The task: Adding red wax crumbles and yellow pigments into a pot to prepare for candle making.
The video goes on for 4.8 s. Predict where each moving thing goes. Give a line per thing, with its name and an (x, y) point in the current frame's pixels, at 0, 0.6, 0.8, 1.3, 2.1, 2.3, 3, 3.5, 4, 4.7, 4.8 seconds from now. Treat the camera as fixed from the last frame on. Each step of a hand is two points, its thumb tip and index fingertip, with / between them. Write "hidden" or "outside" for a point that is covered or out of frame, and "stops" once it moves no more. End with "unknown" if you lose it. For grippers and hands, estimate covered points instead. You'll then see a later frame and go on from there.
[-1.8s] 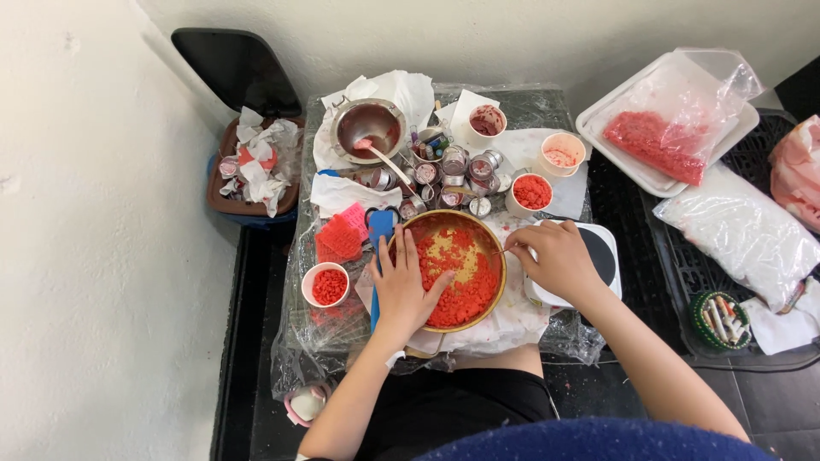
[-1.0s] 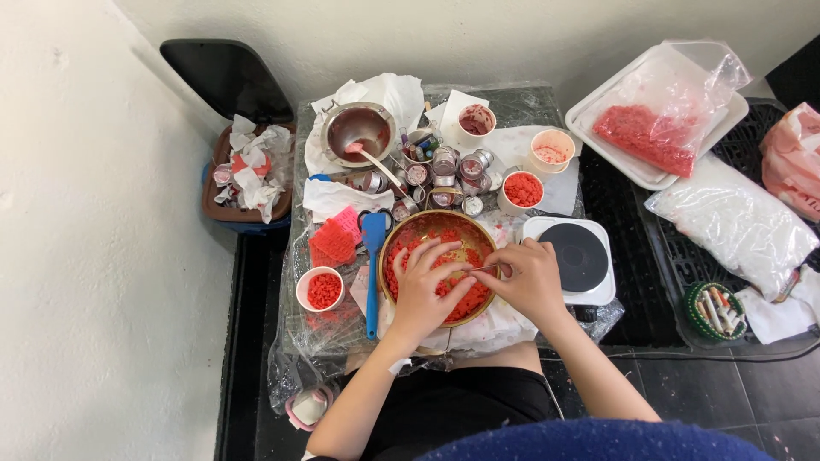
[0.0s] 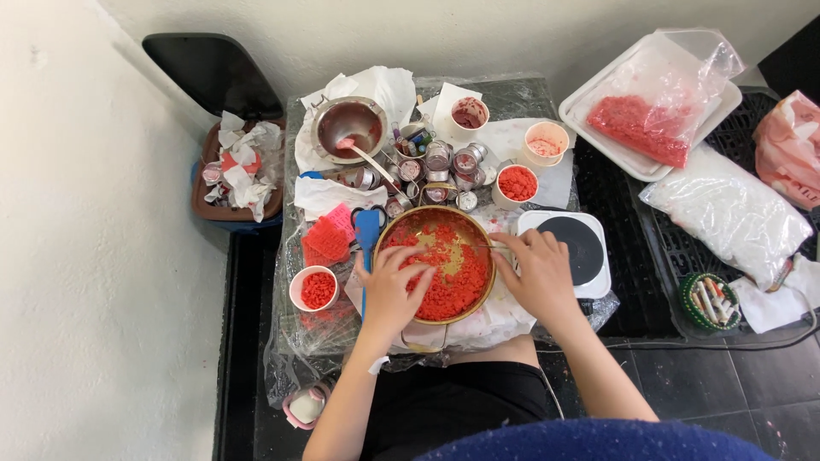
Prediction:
thin metal pick: (492, 242) (497, 247) (497, 248) (496, 273) hidden hidden (481, 286) hidden hidden (483, 264) (479, 267)
left hand: (434, 275)/(429, 274) (433, 287)/(389, 238) (430, 284)/(384, 238) (421, 271)/(377, 236) (419, 267)/(379, 232) (417, 265)/(380, 232) (467, 304)/(465, 283) (455, 293)/(450, 287) (455, 293)/(453, 281) (422, 296)/(416, 295) (413, 289)/(412, 284)
right hand: (495, 257)/(493, 237) (511, 250)/(505, 247) (510, 251)/(504, 248) (509, 275)/(505, 273) (505, 300)/(507, 297) (506, 307)/(511, 307) (489, 290)/(487, 285) (477, 289)/(474, 284) (472, 284)/(471, 279) (494, 270)/(492, 265) (491, 273)/(490, 267)

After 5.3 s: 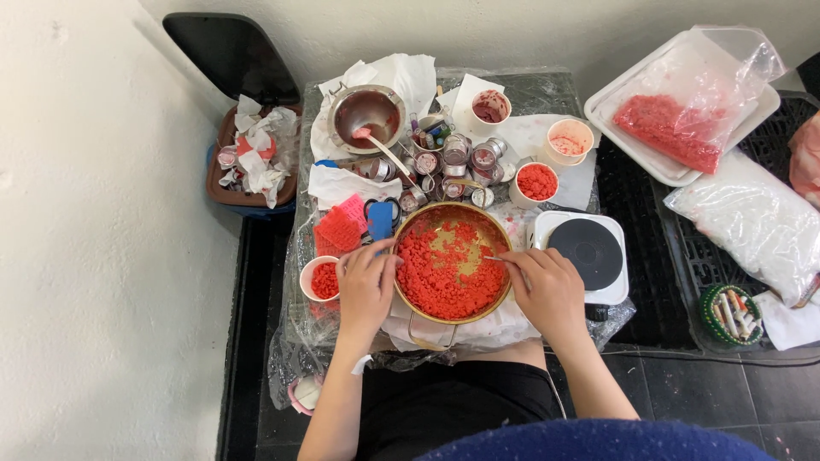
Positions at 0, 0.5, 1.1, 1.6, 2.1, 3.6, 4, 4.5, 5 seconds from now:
gold two-handled pot: (452, 261) (452, 261) (452, 261) (452, 261) (449, 260) (533, 210) (571, 225) (599, 245) (601, 244)
thin metal pick: (495, 259) (486, 268) (474, 274) (465, 278) hidden hidden hidden hidden hidden
left hand: (394, 262)/(398, 261) (394, 259)/(395, 251) (429, 285)/(426, 277) (354, 244)/(349, 244) (386, 264)/(384, 256) (457, 300)/(449, 269) (475, 309)/(467, 285) (494, 341)/(493, 301) (479, 306)/(481, 289)
right hand: (506, 265)/(505, 256) (500, 273)/(495, 260) (452, 287)/(445, 278) (475, 284)/(468, 275) (514, 267)/(506, 242) (597, 222)/(595, 236) (633, 241)/(624, 251) (658, 260)/(650, 265) (615, 256)/(628, 257)

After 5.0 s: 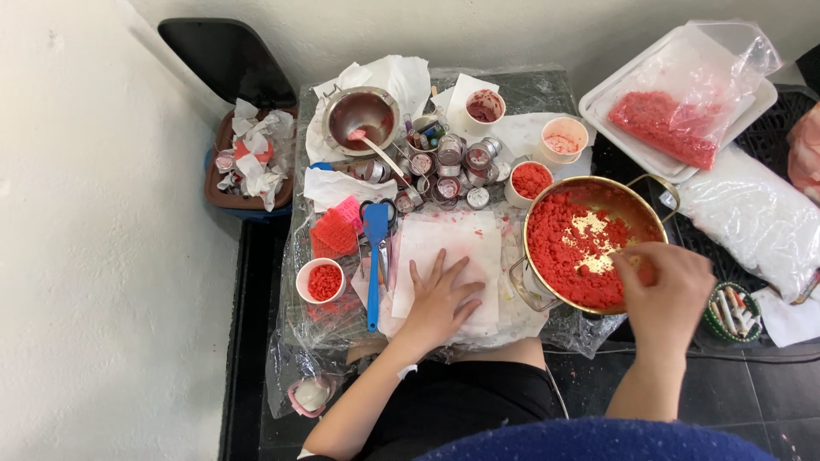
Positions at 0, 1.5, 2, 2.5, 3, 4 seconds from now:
left hand: (480, 308)/(481, 291) (555, 265)/(555, 243) (443, 243)/(445, 231) (455, 225)/(450, 226) (532, 224)/(537, 219) (476, 272)/(456, 232)
right hand: (615, 256)/(628, 258) (571, 263)/(583, 267) (575, 262)/(578, 257) (578, 263)/(582, 256) (579, 261)/(581, 253) (567, 260)/(575, 257)

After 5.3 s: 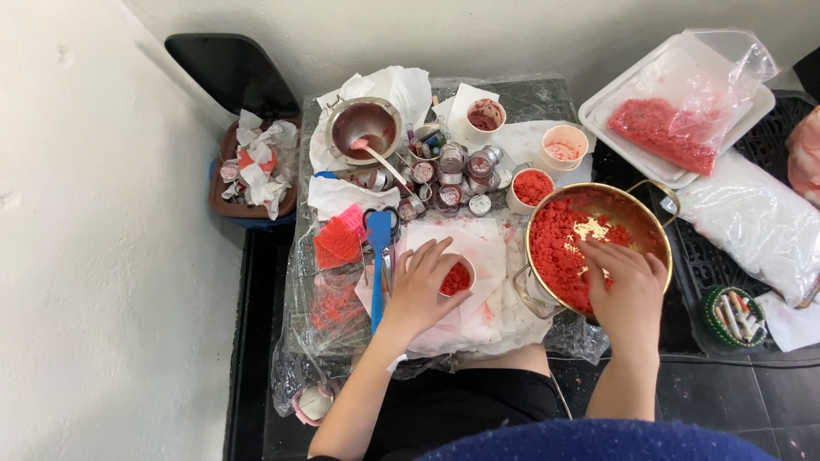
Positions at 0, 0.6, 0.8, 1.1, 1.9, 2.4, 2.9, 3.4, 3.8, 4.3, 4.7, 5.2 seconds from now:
blue silicone spatula: (378, 264) (372, 265) (374, 260) (389, 241) (572, 245) (536, 250) (543, 245) (549, 240) stops
left hand: (467, 295)/(457, 259) (380, 252)/(363, 249) (383, 245)/(369, 241) (398, 235)/(385, 225) (549, 260)/(542, 237) (528, 262)/(521, 253) (527, 261)/(518, 255) (528, 255)/(522, 247) (526, 257)/(519, 249) (523, 253)/(517, 248) (521, 251)/(515, 247) (526, 254)/(521, 250)
right hand: (587, 259)/(581, 248) (584, 257)/(588, 246) (582, 254)/(586, 243) (591, 249)/(595, 240) (597, 262)/(601, 245) (582, 254)/(587, 225) (598, 251)/(597, 234) (578, 263)/(593, 235) (575, 260)/(585, 240) (584, 259)/(595, 235) stops

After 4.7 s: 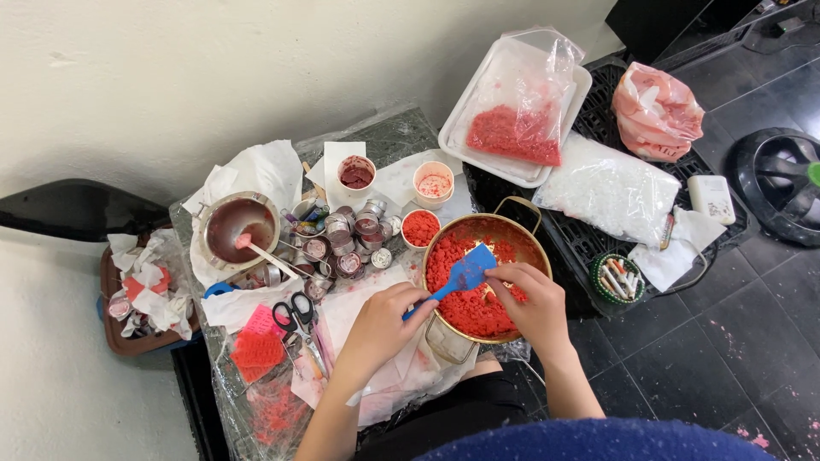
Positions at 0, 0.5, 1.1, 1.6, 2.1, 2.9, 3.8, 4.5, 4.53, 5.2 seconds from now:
left hand: (434, 306)/(428, 301) (438, 309)/(434, 303) (440, 308)/(435, 301) (438, 307)/(430, 299) (435, 306)/(429, 293) (429, 310)/(436, 298) (435, 304)/(438, 295) (432, 303)/(442, 287) stops
right hand: (491, 280)/(492, 269) (497, 279)/(494, 272) (496, 280)/(503, 266) (514, 271)/(503, 262) (506, 276)/(497, 250) (497, 274)/(493, 269) (476, 291)/(473, 283) (466, 297)/(463, 278) (466, 297)/(462, 280) (472, 296)/(470, 286)

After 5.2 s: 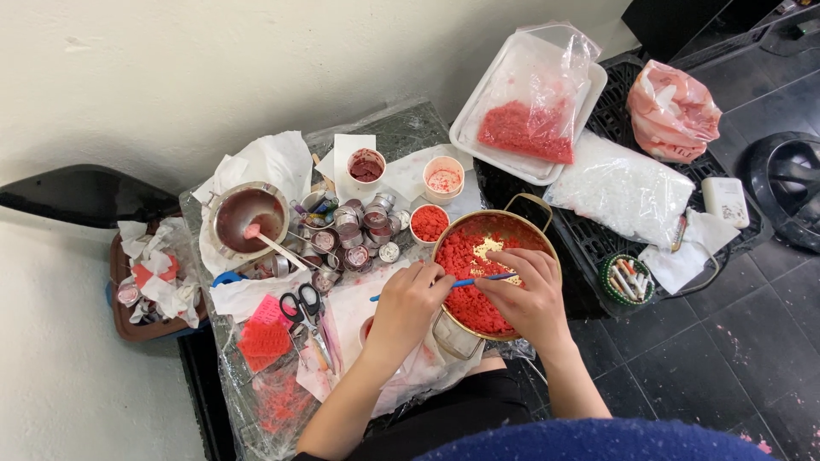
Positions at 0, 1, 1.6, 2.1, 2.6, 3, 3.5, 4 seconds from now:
blue silicone spatula: (456, 284) (445, 276) (446, 270) (438, 266) (433, 260) (434, 259) (431, 263) (448, 277)
left hand: (440, 293)/(447, 280) (443, 297)/(439, 277) (455, 302)/(438, 263) (455, 299)/(434, 260) (453, 292)/(431, 257) (453, 294)/(432, 257) (442, 296)/(421, 262) (438, 302)/(429, 265)
right hand: (482, 291)/(480, 281) (527, 293)/(531, 270) (519, 329)/(574, 308) (522, 317)/(567, 305) (536, 315)/(565, 300) (540, 312)/(562, 297) (526, 324)/(566, 303) (577, 312)/(595, 299)

